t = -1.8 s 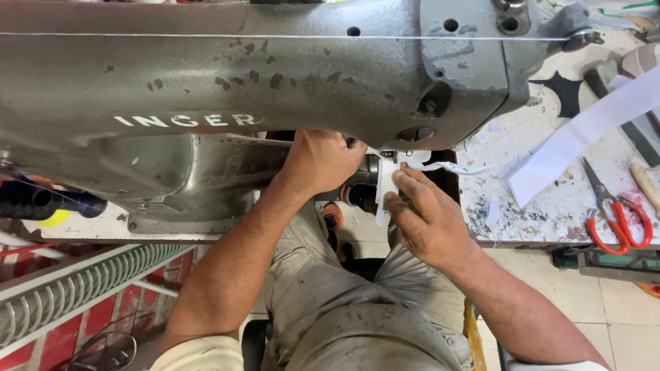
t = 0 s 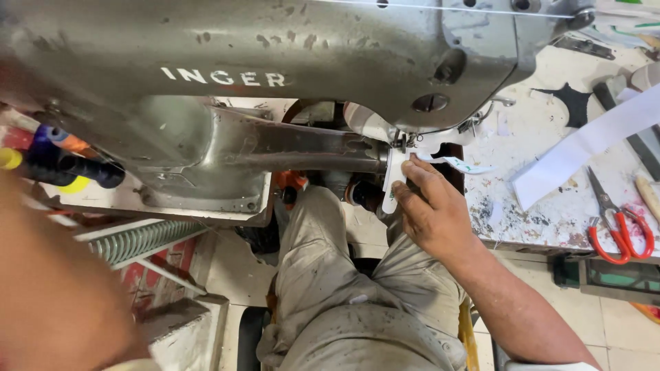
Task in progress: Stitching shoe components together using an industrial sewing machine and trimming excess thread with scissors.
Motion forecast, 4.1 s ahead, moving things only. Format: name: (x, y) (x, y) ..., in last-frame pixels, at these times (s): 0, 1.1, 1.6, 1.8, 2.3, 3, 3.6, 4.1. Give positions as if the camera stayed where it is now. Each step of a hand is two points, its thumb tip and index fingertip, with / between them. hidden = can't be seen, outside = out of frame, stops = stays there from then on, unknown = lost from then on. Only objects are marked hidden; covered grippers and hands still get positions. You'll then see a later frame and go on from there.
right hand: (399, 190)/(395, 185) (406, 186)/(411, 178) (393, 183)/(388, 187) (394, 183)/(387, 185) (412, 179)/(415, 162) (409, 205)/(425, 189) (392, 194)/(400, 173) (397, 185)/(402, 166)

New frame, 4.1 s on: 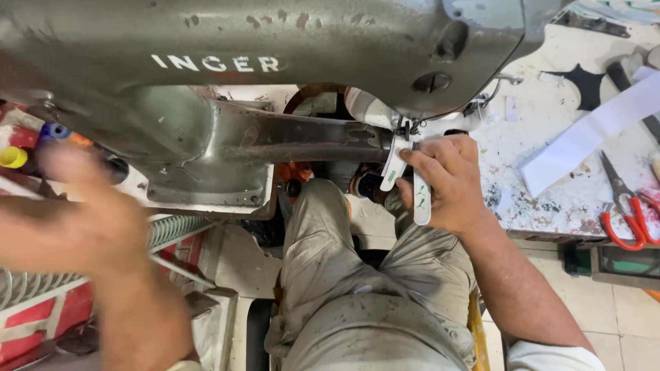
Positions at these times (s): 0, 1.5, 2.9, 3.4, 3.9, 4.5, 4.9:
white shoe with straps and green trim: (407, 128) (413, 126) (412, 133) (410, 128) (412, 127) (421, 126) (417, 122)
right hand: (400, 175)/(404, 156) (398, 192)/(410, 163) (402, 166)/(399, 165) (399, 167)/(396, 164) (402, 163)/(403, 161) (438, 197)/(442, 169) (418, 138)/(446, 132)

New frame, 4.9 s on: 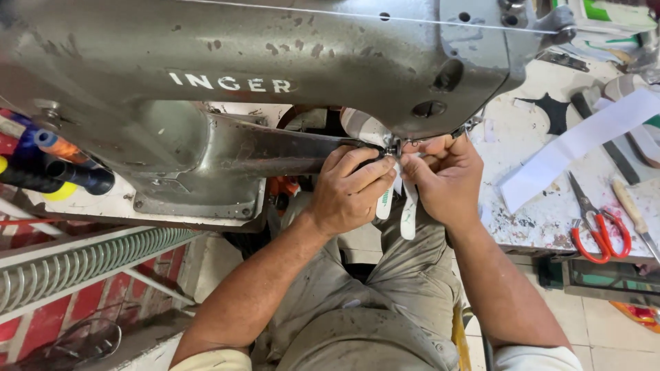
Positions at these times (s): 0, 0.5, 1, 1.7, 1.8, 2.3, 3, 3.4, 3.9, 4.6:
left hand: (390, 174)/(396, 175) (389, 175)/(396, 174) (386, 171)/(391, 174) (388, 177)/(393, 175) (388, 177)/(393, 175) (382, 176)/(394, 173) (380, 177)/(394, 171) (380, 178)/(392, 170) (380, 185)/(389, 177) (377, 186)/(386, 179)
right hand: (405, 158)/(431, 153) (419, 173)/(441, 165) (516, 215)/(529, 209) (396, 179)/(403, 175) (394, 177)/(403, 174) (393, 175)/(402, 171) (396, 171)/(405, 168) (398, 170)/(404, 168) (395, 188)/(405, 179) (393, 188)/(400, 182)

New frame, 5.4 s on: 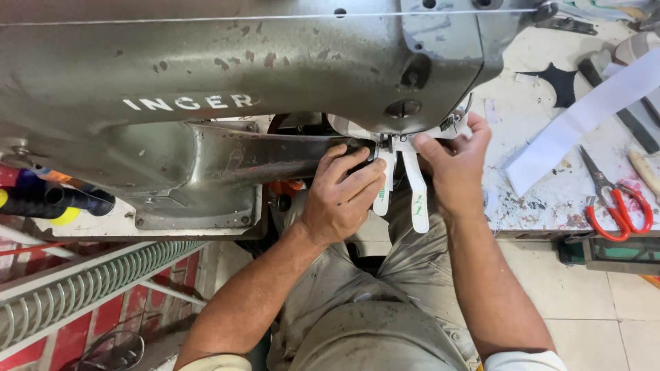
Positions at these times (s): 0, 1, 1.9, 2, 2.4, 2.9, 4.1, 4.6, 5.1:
right hand: (421, 137)/(465, 116) (395, 144)/(450, 94) (398, 143)/(451, 100) (416, 153)/(491, 122) (397, 147)/(396, 148) (450, 159)/(455, 160) (390, 164)/(399, 147) (391, 163)/(398, 147) (389, 156)/(395, 149)

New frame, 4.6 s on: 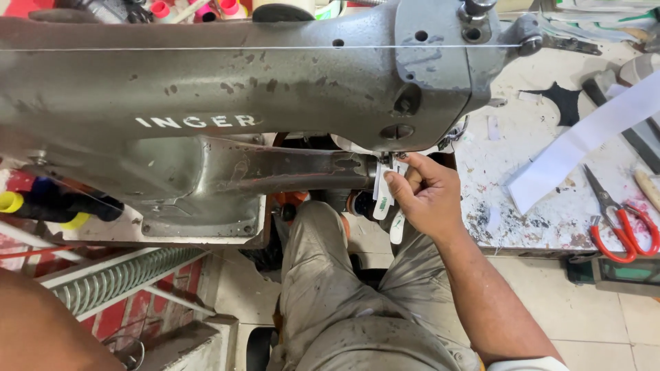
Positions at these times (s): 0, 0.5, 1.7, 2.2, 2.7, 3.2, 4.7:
white shoe with straps and green trim: (396, 158) (393, 149) (389, 146) (388, 147) (388, 145) stops
right hand: (391, 174)/(398, 158) (389, 167)/(395, 160) (400, 152)/(409, 149) (397, 150)/(407, 147) (397, 145)/(414, 149) stops

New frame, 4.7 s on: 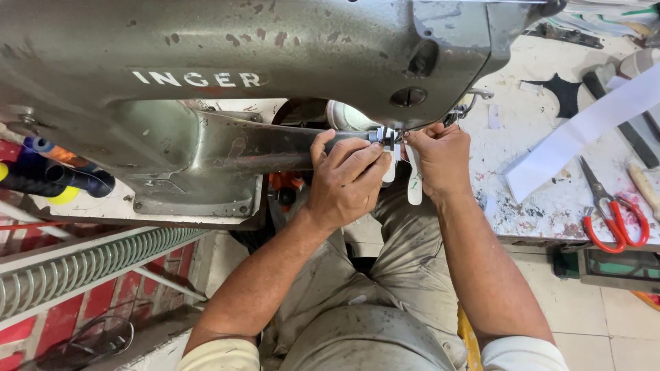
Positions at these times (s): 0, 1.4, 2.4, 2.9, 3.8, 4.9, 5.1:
white shoe with straps and green trim: (392, 131) (401, 133) (436, 139) (417, 147) (408, 147) (396, 147) (398, 147)
red-handled scissors: (606, 204) (606, 204) (608, 209) (611, 224) (464, 152) (462, 154) (462, 158)
left hand: (383, 163)/(389, 160) (384, 146)/(390, 146) (398, 164)/(395, 161) (396, 148)/(391, 146) (395, 143)/(388, 148) stops
right hand: (403, 134)/(415, 142) (414, 152)/(425, 136) (597, 230)/(605, 224) (590, 232)/(614, 213) (465, 160)/(471, 154) (462, 157)/(466, 153) (460, 162)/(464, 158)

